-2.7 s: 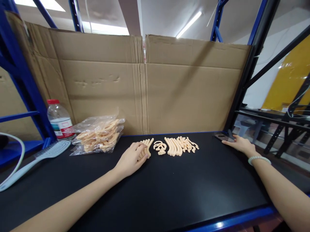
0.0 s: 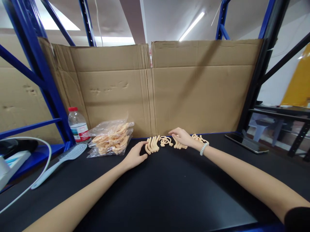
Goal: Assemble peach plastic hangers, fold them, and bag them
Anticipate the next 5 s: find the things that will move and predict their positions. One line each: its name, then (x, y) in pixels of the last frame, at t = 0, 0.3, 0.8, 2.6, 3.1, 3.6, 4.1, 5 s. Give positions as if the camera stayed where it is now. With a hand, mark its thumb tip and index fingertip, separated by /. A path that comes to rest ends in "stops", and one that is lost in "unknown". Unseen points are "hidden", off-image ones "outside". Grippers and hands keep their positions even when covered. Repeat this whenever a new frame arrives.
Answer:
peach plastic hanger arm: (147, 148) (148, 145) (147, 145) (156, 160) (160, 152) (158, 156) (161, 160) (162, 162)
peach plastic hanger hook: hidden (171, 141) (167, 135) (183, 146) (185, 146) (182, 152) (180, 152) (180, 154)
left hand: (146, 154)/(150, 143) (149, 154)/(151, 145) (149, 152)/(149, 152) (158, 156)/(162, 138) (163, 160)/(156, 132) (168, 158)/(161, 155) (172, 163)/(164, 161) (173, 166)/(165, 164)
right hand: (171, 135)/(167, 134) (171, 144)/(170, 142) (169, 136)/(168, 138) (182, 151)/(181, 146) (182, 152)/(183, 151) (179, 158)/(178, 156) (178, 158)/(178, 160) (174, 160)/(177, 161)

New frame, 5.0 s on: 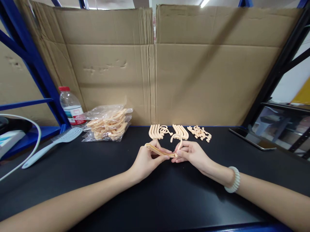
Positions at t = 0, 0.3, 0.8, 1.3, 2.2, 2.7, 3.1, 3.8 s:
peach plastic hanger arm: (159, 152) (159, 150) (158, 146) (158, 144) (157, 143) (155, 141) (156, 142) (159, 143)
peach plastic hanger hook: (180, 144) (181, 144) (182, 143) (180, 141) (170, 137) (167, 138) (165, 141) (168, 143)
peach plastic hanger arm: hidden hidden hidden hidden (175, 130) (180, 131) (182, 133) (178, 138)
left hand: (172, 157)/(162, 154) (172, 155)/(164, 153) (169, 149)/(159, 145) (174, 154)/(164, 146) (172, 151)/(163, 146) (172, 151)/(162, 145) (174, 153)/(165, 148) (175, 157)/(167, 151)
right hand: (173, 151)/(176, 152) (173, 151)/(177, 151) (173, 152)/(175, 152) (172, 151)/(170, 149) (177, 138)/(174, 140) (188, 131)/(184, 132) (177, 147)/(177, 139) (174, 152)/(173, 148)

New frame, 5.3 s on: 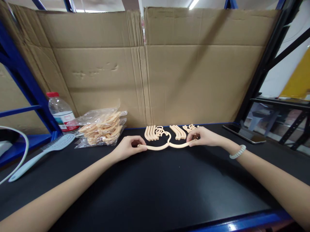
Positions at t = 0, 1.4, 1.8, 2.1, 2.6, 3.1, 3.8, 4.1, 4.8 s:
left hand: (148, 148)/(146, 147) (146, 149)/(147, 147) (146, 150)/(146, 149) (146, 148)/(147, 147) (146, 147)/(146, 146) (145, 146)/(146, 146) (144, 144)/(146, 146) (145, 144)/(146, 146) (143, 140)/(146, 138)

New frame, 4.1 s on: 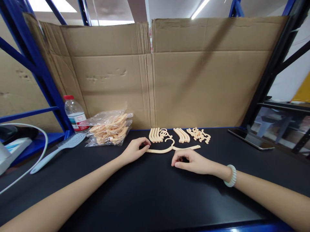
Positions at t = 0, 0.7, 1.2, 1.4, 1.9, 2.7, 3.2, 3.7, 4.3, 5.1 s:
peach plastic hanger arm: hidden hidden (150, 136) (150, 136) (151, 136) (165, 135) (164, 140) (154, 146) (157, 149) (160, 154)
peach plastic hanger hook: hidden hidden hidden (162, 131) (167, 117) (174, 139) (177, 139) (175, 143) (175, 149) (175, 151)
left hand: (149, 146)/(150, 147) (147, 141)/(150, 139) (148, 141)/(152, 137) (148, 141)/(152, 140) (150, 140)/(152, 141) (163, 144)/(165, 148) (165, 149)/(163, 138) (165, 151)/(160, 148) (166, 152)/(162, 151) (169, 156)/(165, 155)
right hand: (175, 165)/(173, 167) (170, 145)/(169, 146) (165, 131)/(163, 133) (164, 132)/(163, 135) (169, 116)/(167, 117) (180, 135)/(176, 138) (176, 144)/(180, 133) (173, 148)/(175, 147) (174, 145)/(174, 149) (173, 148)/(177, 150)

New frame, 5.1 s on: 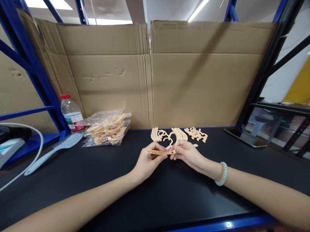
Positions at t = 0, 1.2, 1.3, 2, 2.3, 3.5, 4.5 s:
peach plastic hanger arm: (159, 152) (157, 150) (158, 151) (158, 152) (157, 147) (154, 147) (153, 145)
peach plastic hanger hook: (174, 150) (175, 149) (175, 149) (172, 148) (175, 138) (170, 138) (170, 137)
left hand: (168, 154)/(164, 154) (167, 153)/(163, 152) (167, 153)/(163, 153) (171, 156)/(165, 156) (169, 153)/(163, 151) (169, 154)/(160, 149) (169, 152)/(160, 147)
right hand: (172, 146)/(175, 149) (173, 145)/(176, 150) (172, 145)/(176, 150) (171, 146)/(176, 150) (171, 147)/(177, 151) (177, 139)/(174, 140) (184, 136)/(185, 129)

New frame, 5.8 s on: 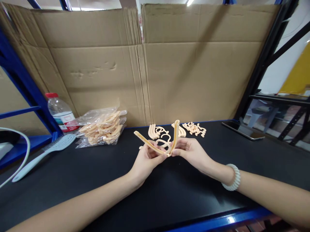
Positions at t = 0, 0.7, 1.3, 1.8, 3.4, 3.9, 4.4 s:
peach plastic hanger arm: (150, 145) (149, 145) (148, 143) (154, 143) (156, 148) stops
peach plastic hanger hook: (164, 142) (166, 138) (166, 135) (172, 126) (169, 136) stops
peach plastic hanger arm: (176, 137) (176, 137) (182, 135) (185, 141) (185, 143) stops
left hand: (169, 155)/(157, 148) (168, 154)/(156, 148) (165, 150)/(155, 146) (150, 143)/(148, 141) (149, 149)/(148, 146) stops
right hand: (170, 153)/(169, 148) (169, 155)/(170, 151) (173, 146)/(175, 142) (193, 141)/(193, 139) (253, 131)/(251, 125) unknown

